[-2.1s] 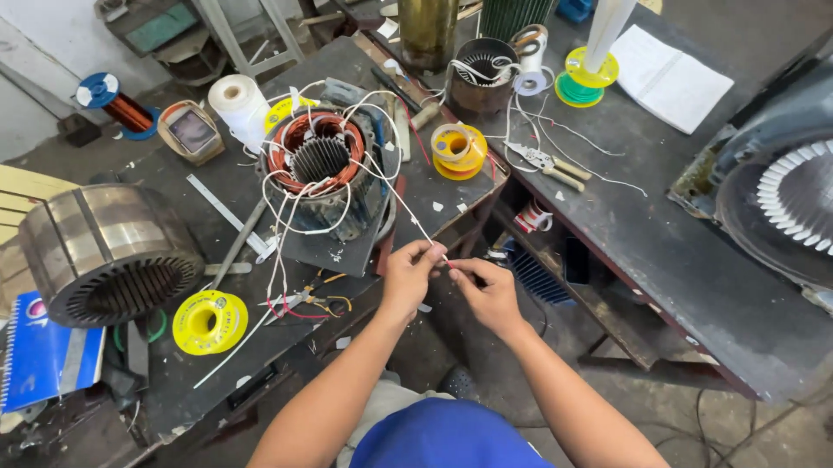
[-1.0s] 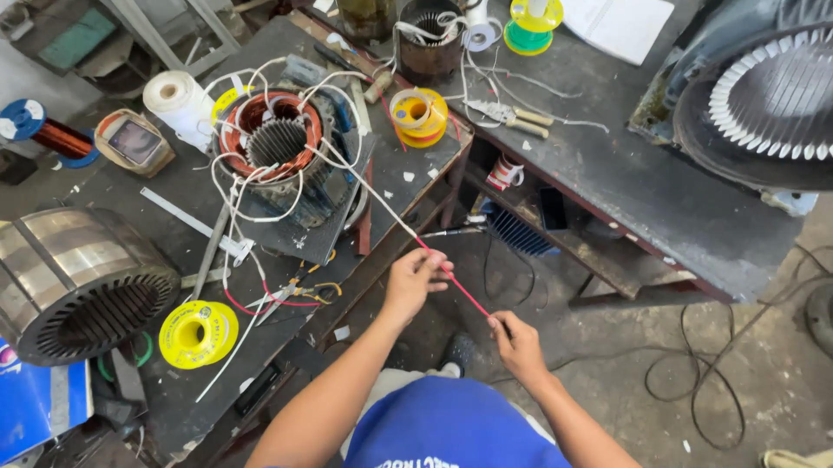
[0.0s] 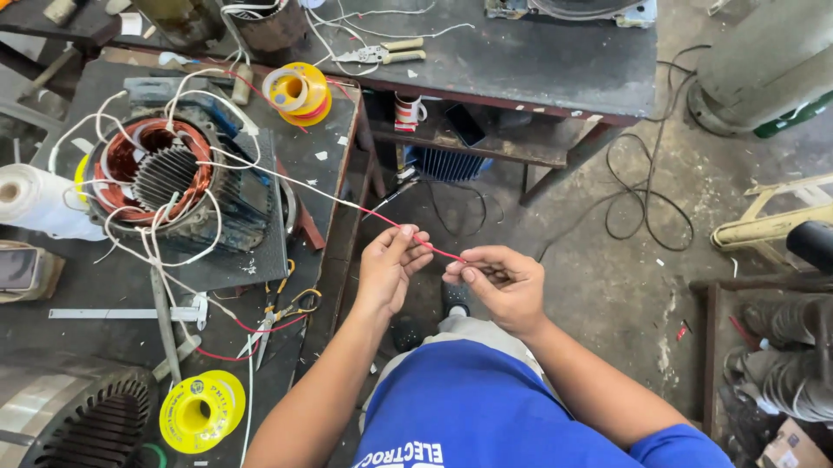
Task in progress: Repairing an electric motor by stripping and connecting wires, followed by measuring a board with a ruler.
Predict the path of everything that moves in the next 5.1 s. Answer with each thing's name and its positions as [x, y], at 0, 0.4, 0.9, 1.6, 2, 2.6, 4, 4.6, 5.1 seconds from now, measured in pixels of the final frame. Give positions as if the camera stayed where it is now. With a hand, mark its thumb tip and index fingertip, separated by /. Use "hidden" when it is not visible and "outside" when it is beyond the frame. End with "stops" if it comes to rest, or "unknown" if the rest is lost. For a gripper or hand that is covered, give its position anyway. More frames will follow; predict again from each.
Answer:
red lead wire with white sleeve: [372, 214] [372, 214] [368, 221] [356, 221] [344, 220] [308, 188] [333, 238] [335, 252] [329, 179]
left hand: [408, 227]/[415, 228] [406, 228]/[414, 229] [408, 234]/[413, 236] [447, 252]/[452, 251] [439, 259]/[438, 247] [449, 327]/[453, 324] [405, 286]/[403, 282] [388, 269]/[384, 273] [400, 134]/[397, 140]
right hand: [461, 272]/[459, 255] [464, 268]/[468, 260] [492, 258]/[497, 264] [540, 268]/[545, 279] [594, 244]/[602, 255] [589, 263]/[602, 273] [404, 65]/[394, 43] [407, 84]/[396, 50] [411, 74]/[396, 43]

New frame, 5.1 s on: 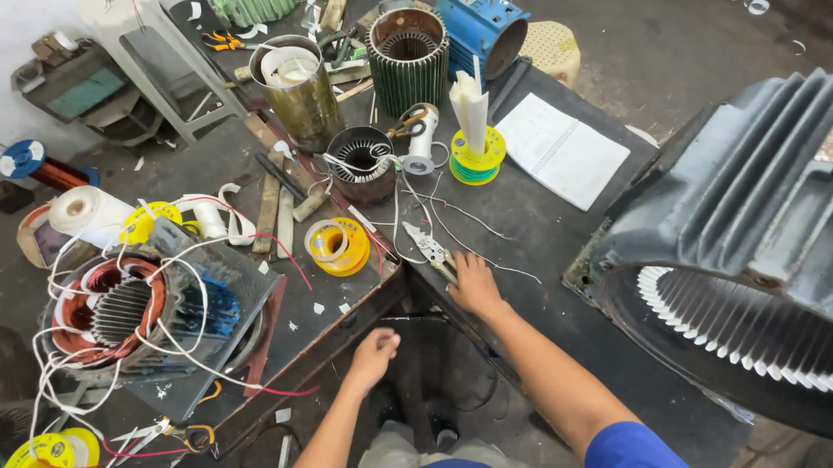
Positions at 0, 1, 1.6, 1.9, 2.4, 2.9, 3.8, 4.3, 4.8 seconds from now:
red lead wire with white sleeve: [258, 387] [258, 387] [272, 379] [212, 457] outside outside outside outside [234, 431]
wire stripper with cream handles: [435, 255] [392, 339] [386, 404] outside outside outside outside outside outside
left hand: [396, 338]/[395, 335] [395, 371]/[386, 367] [326, 382]/[329, 378] outside outside outside outside outside outside
right hand: [448, 287]/[454, 253] [395, 369]/[400, 368] [397, 425]/[408, 431] outside outside outside outside outside outside

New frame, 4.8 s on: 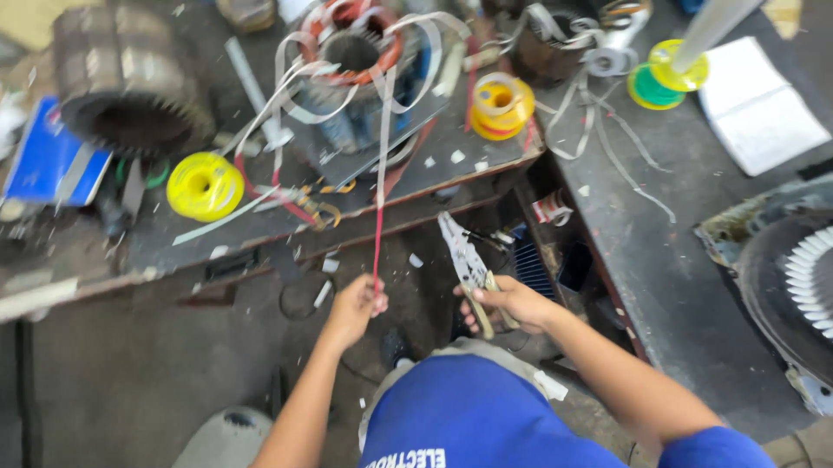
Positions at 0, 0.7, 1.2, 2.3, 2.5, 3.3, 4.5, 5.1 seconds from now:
red lead wire with white sleeve: [380, 214] [411, 185] stops
wire stripper with cream handles: [469, 270] [562, 209] [605, 174] hidden hidden [607, 173] stops
left hand: [381, 299]/[382, 289] [549, 225]/[550, 232] [586, 196]/[577, 190] outside outside [773, 452]/[768, 449] [432, 437]/[445, 433] [456, 411]/[468, 412]
right hand: [470, 295]/[462, 298] [566, 214]/[562, 227] [602, 199]/[611, 190] outside outside outside [557, 447]/[542, 448] [576, 435]/[561, 442]

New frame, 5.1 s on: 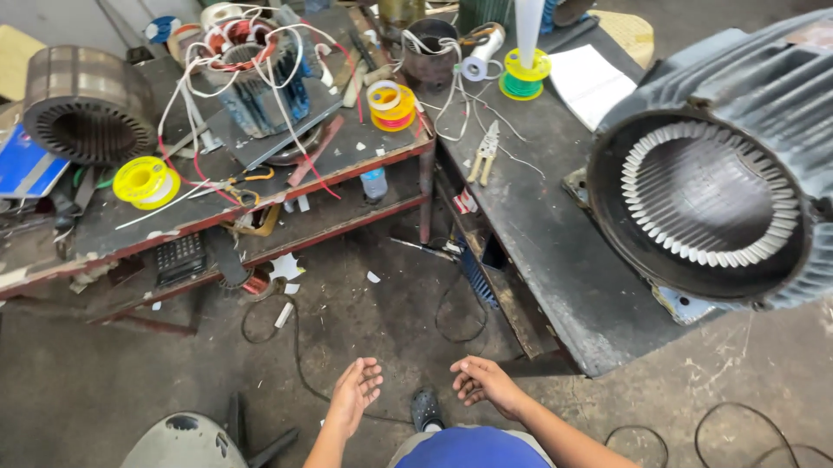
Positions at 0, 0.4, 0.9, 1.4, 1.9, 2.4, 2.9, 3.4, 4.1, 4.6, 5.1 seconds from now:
left hand: [360, 359]/[374, 363] [368, 361]/[384, 365] [344, 373]/[354, 385] [347, 371]/[349, 374] [348, 375]/[355, 368] [388, 380]/[385, 372] [473, 340]/[472, 349] [680, 394]/[663, 402] [783, 376]/[770, 381] [801, 348]/[808, 338] [757, 345]/[755, 346]
right hand: [461, 361]/[451, 372] [464, 360]/[455, 368] [432, 364]/[434, 374] [420, 380]/[425, 366] [425, 361]/[425, 353] [437, 369]/[434, 369] [530, 387]/[525, 388] [672, 434]/[664, 413] [752, 403]/[747, 387] [764, 368]/[757, 365] [730, 370]/[728, 354]

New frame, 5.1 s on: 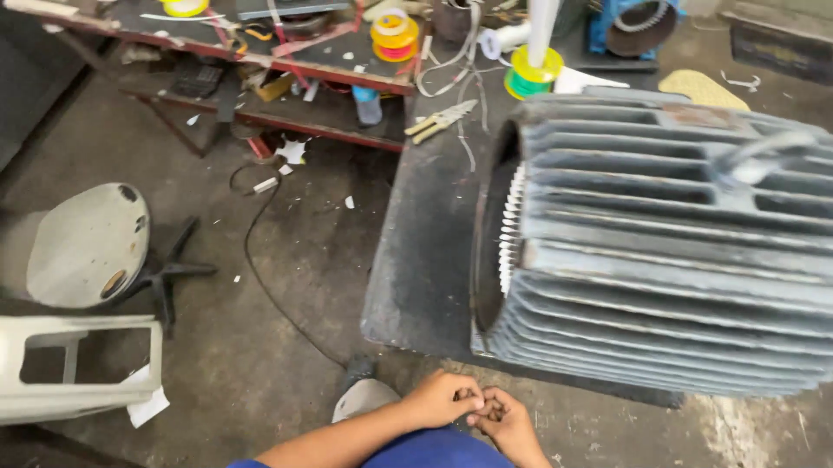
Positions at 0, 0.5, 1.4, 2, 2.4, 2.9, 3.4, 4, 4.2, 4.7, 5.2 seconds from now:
left hand: [479, 401]/[481, 403] [243, 302]/[240, 313] [174, 142]/[177, 138] [158, 19]/[165, 25] [164, 11]/[169, 8] [201, 23]/[207, 28] [241, 35]/[249, 50] [345, 97]/[352, 102] [371, 115]/[376, 119] [377, 133]/[404, 137] [375, 136]/[384, 143]
right hand: [466, 419]/[475, 406] [271, 318]/[273, 319] [206, 155]/[209, 153] [236, 104]/[238, 105] [212, 80]/[213, 81] [221, 75]/[221, 75] [255, 67]/[255, 69] [362, 117]/[370, 117] [371, 146]/[378, 152] [389, 197]/[401, 205] [397, 190]/[407, 201]

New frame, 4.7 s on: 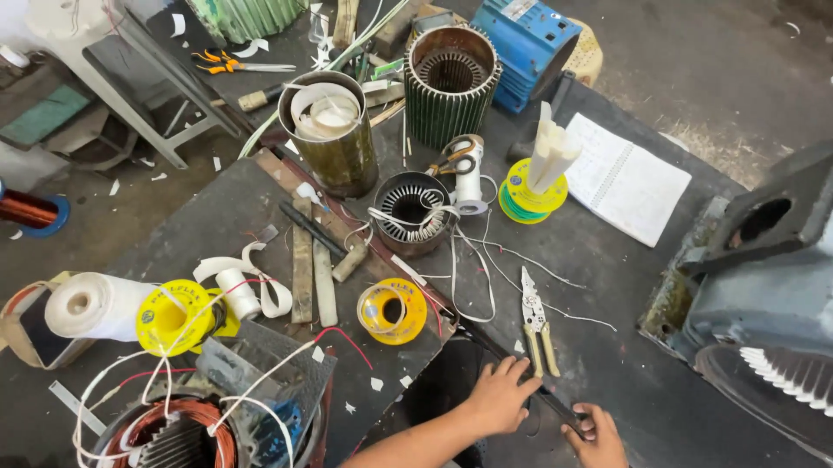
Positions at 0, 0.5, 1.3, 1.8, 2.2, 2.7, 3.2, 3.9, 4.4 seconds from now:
left hand: [525, 413]/[539, 379] [516, 413]/[519, 401] outside outside outside outside outside outside outside
right hand: [564, 423]/[574, 411] [561, 409]/[574, 401] outside outside outside outside outside outside outside

